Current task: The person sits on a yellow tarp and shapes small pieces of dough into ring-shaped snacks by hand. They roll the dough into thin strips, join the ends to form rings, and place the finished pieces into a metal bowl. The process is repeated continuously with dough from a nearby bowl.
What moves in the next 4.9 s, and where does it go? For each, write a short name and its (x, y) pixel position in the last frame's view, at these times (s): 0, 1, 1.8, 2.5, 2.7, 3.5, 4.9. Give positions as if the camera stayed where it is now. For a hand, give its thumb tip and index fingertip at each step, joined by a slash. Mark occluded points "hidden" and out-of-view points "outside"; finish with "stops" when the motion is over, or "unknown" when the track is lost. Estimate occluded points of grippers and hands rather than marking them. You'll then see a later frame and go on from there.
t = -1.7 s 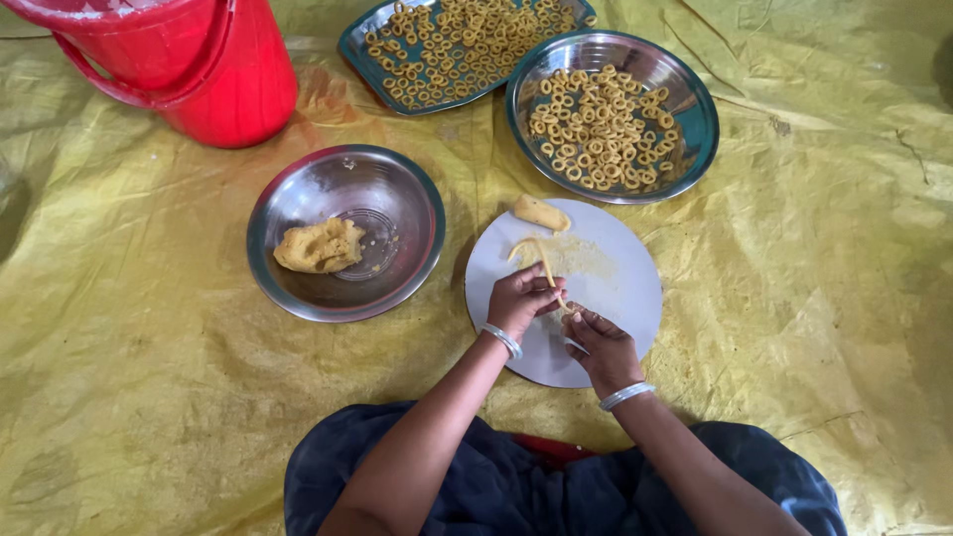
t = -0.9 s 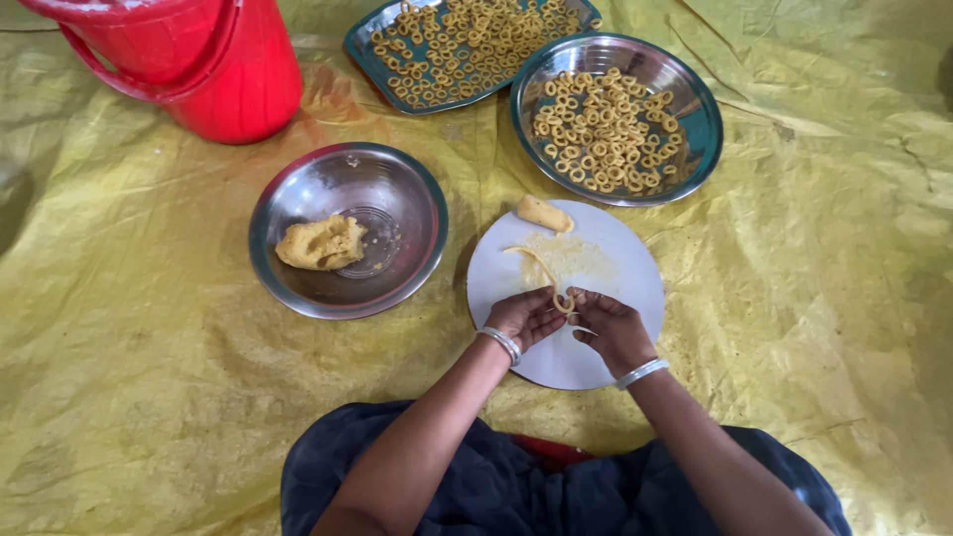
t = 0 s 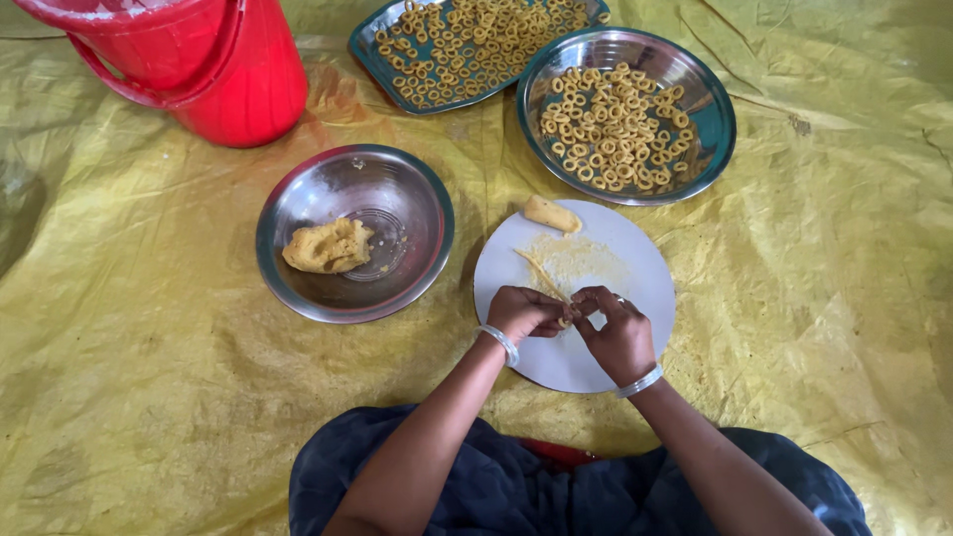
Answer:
thin dough strip: (545, 278) (543, 274) (542, 276) (568, 308) (566, 303) (550, 276) (561, 294)
dough ring: (567, 314) (571, 315) hidden hidden (680, 204) hidden hidden
left hand: (565, 307)/(562, 308) (562, 315)/(562, 299) (559, 315)/(575, 308) (577, 294)/(572, 287) (571, 286)/(566, 286) (557, 303)/(560, 319) (554, 305)/(554, 280)
right hand: (573, 313)/(581, 298) (589, 312)/(583, 306) (595, 306)/(576, 308) (635, 237)/(626, 237) (665, 205)/(677, 189) (576, 322)/(567, 316) (578, 305)/(578, 285)

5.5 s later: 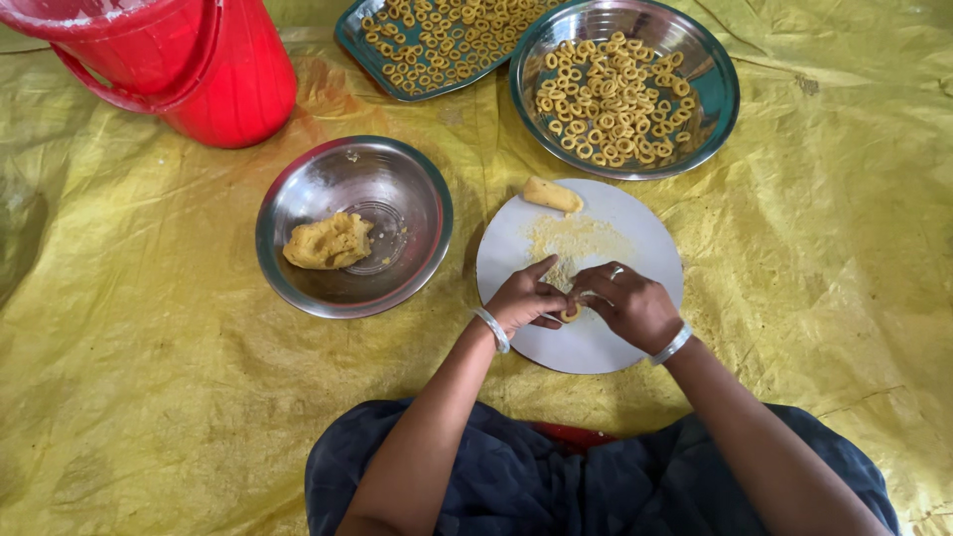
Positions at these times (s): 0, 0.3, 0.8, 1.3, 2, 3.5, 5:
thin dough strip: (572, 296) (634, 278) (589, 275) (589, 275) hidden (564, 301) (561, 293)
dough ring: (569, 311) (571, 302) (590, 262) (608, 223) hidden hidden hidden
left hand: (567, 303)/(552, 257) (566, 294)/(570, 270) (575, 299)/(568, 274) (510, 242)/(524, 254) (477, 230)/(499, 238) (544, 294)/(538, 327) (556, 278)/(559, 280)
right hand: (584, 300)/(579, 289) (627, 264)/(620, 256) (595, 281)/(575, 283) (631, 218)/(624, 201) (523, 302)/(566, 244) (586, 309)/(585, 292) (567, 292)/(570, 278)

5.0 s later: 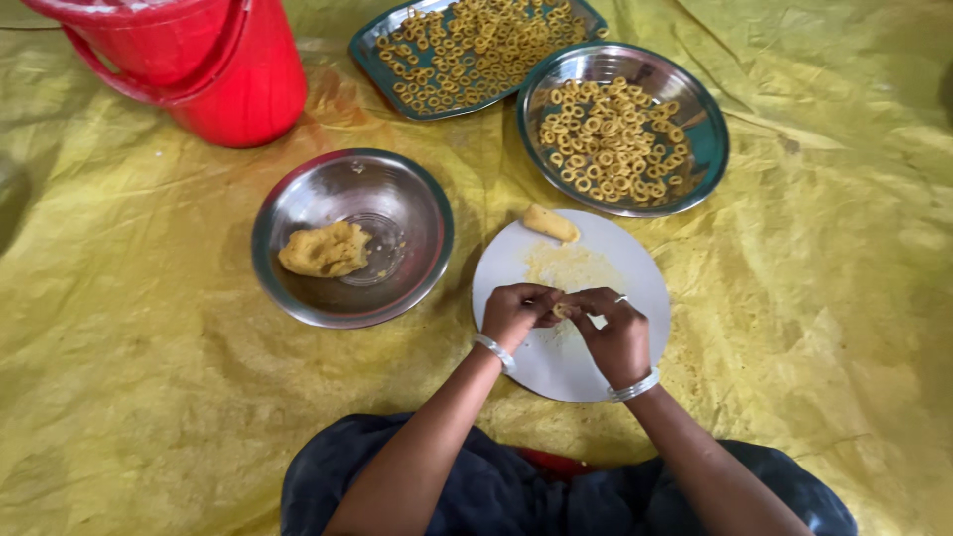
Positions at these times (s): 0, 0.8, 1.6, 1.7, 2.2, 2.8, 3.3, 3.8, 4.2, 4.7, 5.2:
left hand: (555, 295)/(557, 298) (557, 314)/(540, 272) (553, 303)/(557, 306) (553, 304)/(556, 305) (548, 293)/(552, 294) (538, 281)/(541, 274) (530, 280)/(532, 278) (533, 302)/(523, 297) (524, 313)/(525, 309) stops
right hand: (569, 309)/(572, 296) (572, 320)/(566, 304) (595, 291)/(586, 270) (598, 282)/(593, 264) (609, 282)/(593, 271) (622, 234)/(599, 228) (553, 245)/(566, 214) (572, 234)/(576, 215) (572, 235)/(564, 215) (585, 250)/(583, 231) (589, 258)/(591, 228)

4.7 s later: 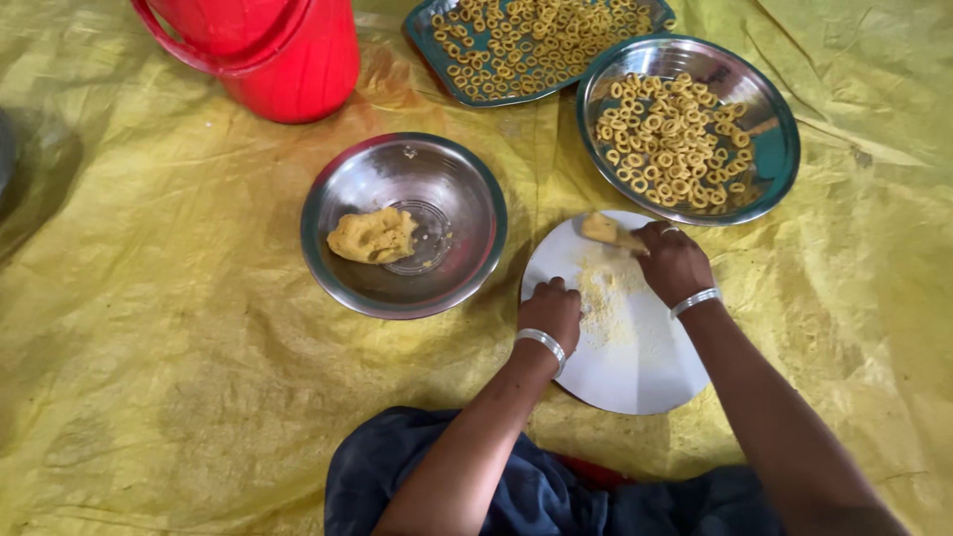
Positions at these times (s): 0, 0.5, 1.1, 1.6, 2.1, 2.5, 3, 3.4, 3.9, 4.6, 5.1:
tapered dough strip: hidden (641, 259) (638, 288) hidden hidden hidden hidden (697, 349) (667, 343) (684, 352) (640, 355)
left hand: (577, 314)/(570, 311) (577, 315)/(567, 311) (574, 313)/(566, 307) (551, 315)/(529, 262) (554, 319)/(525, 259) (551, 320)/(526, 259) (545, 318)/(517, 261) (548, 325)/(519, 273) (521, 315)/(500, 285) (556, 293)/(539, 268) (571, 364)/(554, 278)
right hand: (637, 255)/(637, 234) (641, 262)/(645, 231) (637, 297)/(634, 280) (581, 356)/(617, 299) (582, 326)/(626, 282) (645, 219)/(704, 188) (635, 344)/(624, 338) (706, 340)/(706, 324) (667, 346)/(670, 320) (645, 363)/(702, 322) (623, 345)/(672, 292)

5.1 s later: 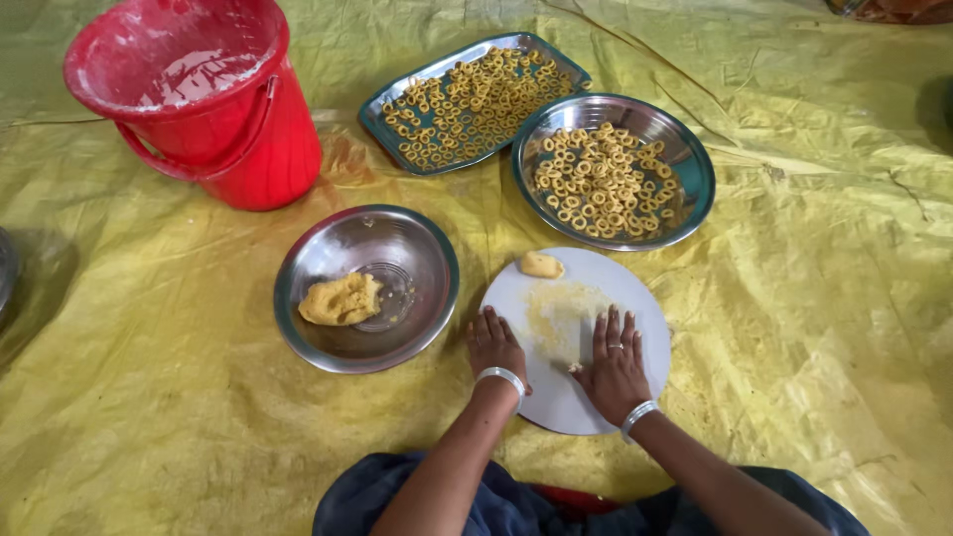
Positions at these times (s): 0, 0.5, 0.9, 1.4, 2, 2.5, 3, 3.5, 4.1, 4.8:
small dough lump: (541, 265) (541, 265) (541, 265) (541, 265) (541, 265) (553, 240) (546, 221) (557, 210) (574, 245) (568, 245)
tapered dough strip: (581, 368) (576, 366) (571, 365) (566, 363) (560, 335) (577, 336) stops
left hand: (528, 388)/(502, 311) (523, 390)/(500, 306) (517, 379)/(500, 304) (522, 384)/(498, 301) (523, 386)/(485, 300) (531, 387)/(498, 309) (524, 385)/(496, 306) (524, 385)/(496, 306) (523, 387)/(493, 306) (498, 340)/(491, 302)
right hand: (570, 363)/(603, 307) (569, 324)/(613, 283) (568, 286)/(607, 244) (529, 429)/(545, 359) (544, 368)/(567, 304) (572, 243)/(554, 229) (550, 230)/(540, 220) (568, 219)/(560, 200) (597, 269)/(583, 235) (527, 408)/(552, 342)

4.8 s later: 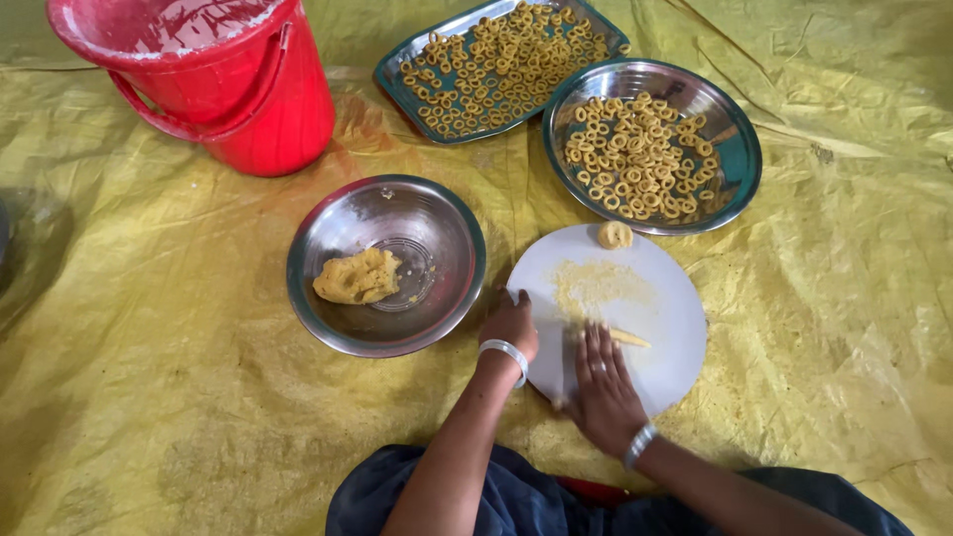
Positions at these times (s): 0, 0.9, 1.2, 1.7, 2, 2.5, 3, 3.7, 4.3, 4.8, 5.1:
tapered dough strip: (618, 335) (625, 338) (589, 321) (591, 307) (555, 361) (551, 353) (559, 353) (570, 352) (605, 335) (617, 309) (608, 362)
left hand: (526, 329)/(519, 289) (540, 327)/(522, 285) (548, 318)/(536, 279) (539, 300)/(542, 271) (540, 293)/(542, 264) (538, 293)/(539, 262) (534, 303)/(541, 268) (532, 316)/(545, 278) (560, 334)/(563, 329) (513, 366)/(494, 331) (516, 364)/(494, 318)
right hand: (556, 402)/(585, 335) (560, 358)/(595, 308) (590, 336)/(628, 281) (591, 311)/(639, 266) (540, 420)/(566, 349) (535, 407)/(563, 344) (536, 394)/(564, 335) (567, 358)/(591, 302) (640, 350)/(642, 337) (527, 296)/(561, 238) (537, 422)/(556, 355)

